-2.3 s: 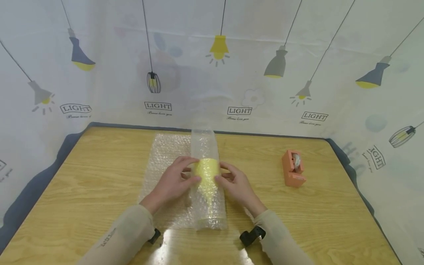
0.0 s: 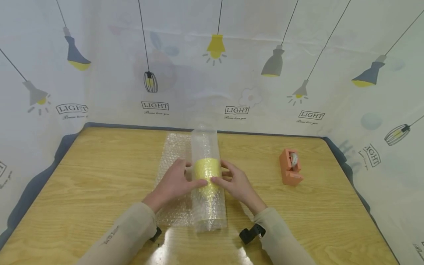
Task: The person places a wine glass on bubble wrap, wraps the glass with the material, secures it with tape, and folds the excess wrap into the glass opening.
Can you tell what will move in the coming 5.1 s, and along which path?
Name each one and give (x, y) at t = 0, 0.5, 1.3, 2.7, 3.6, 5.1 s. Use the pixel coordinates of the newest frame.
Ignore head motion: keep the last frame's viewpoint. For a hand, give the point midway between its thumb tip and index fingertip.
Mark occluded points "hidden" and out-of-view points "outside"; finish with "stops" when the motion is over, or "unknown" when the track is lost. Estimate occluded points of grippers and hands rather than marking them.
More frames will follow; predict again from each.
clear bubble wrap sheet: (197, 180) (197, 181) (195, 180) (200, 183) (200, 182) (206, 183)

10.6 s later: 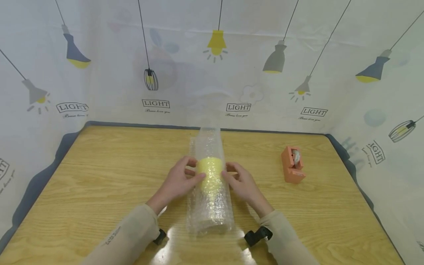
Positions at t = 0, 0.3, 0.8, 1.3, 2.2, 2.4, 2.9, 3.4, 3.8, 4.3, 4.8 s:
left hand: (202, 167) (200, 167) (198, 168) (199, 167) (203, 165) (208, 163) (212, 165) (211, 166) (206, 166) stops

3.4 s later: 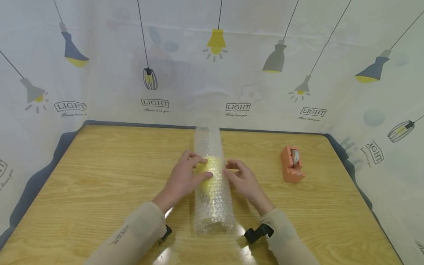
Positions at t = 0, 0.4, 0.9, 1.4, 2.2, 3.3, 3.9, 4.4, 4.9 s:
clear bubble wrap sheet: (212, 180) (209, 181) (207, 180) (210, 180) (211, 179) (207, 179) (206, 179) (204, 179) (202, 178)
left hand: (211, 166) (205, 166) (201, 167) (202, 168) (199, 170) (201, 161) (201, 163) (198, 163) (195, 163)
right hand: (225, 164) (223, 167) (219, 167) (220, 167) (223, 167) (217, 167) stops

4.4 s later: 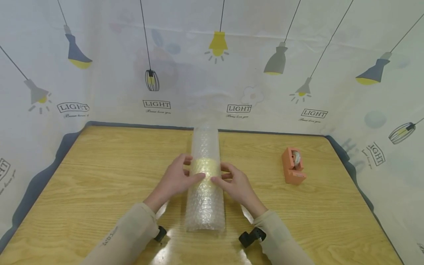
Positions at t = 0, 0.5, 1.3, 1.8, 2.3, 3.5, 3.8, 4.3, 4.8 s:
left hand: (199, 164) (196, 164) (196, 166) (197, 168) (196, 168) (193, 172) (201, 164) (212, 168) (213, 170)

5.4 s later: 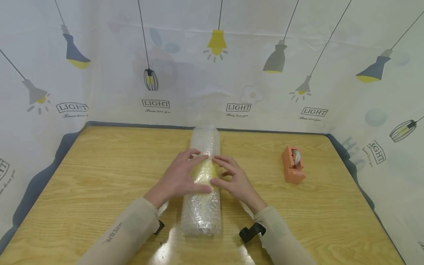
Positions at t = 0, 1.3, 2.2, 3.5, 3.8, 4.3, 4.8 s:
right hand: (212, 168) (259, 159) (294, 167) (290, 171) (289, 170) (299, 165) (297, 166)

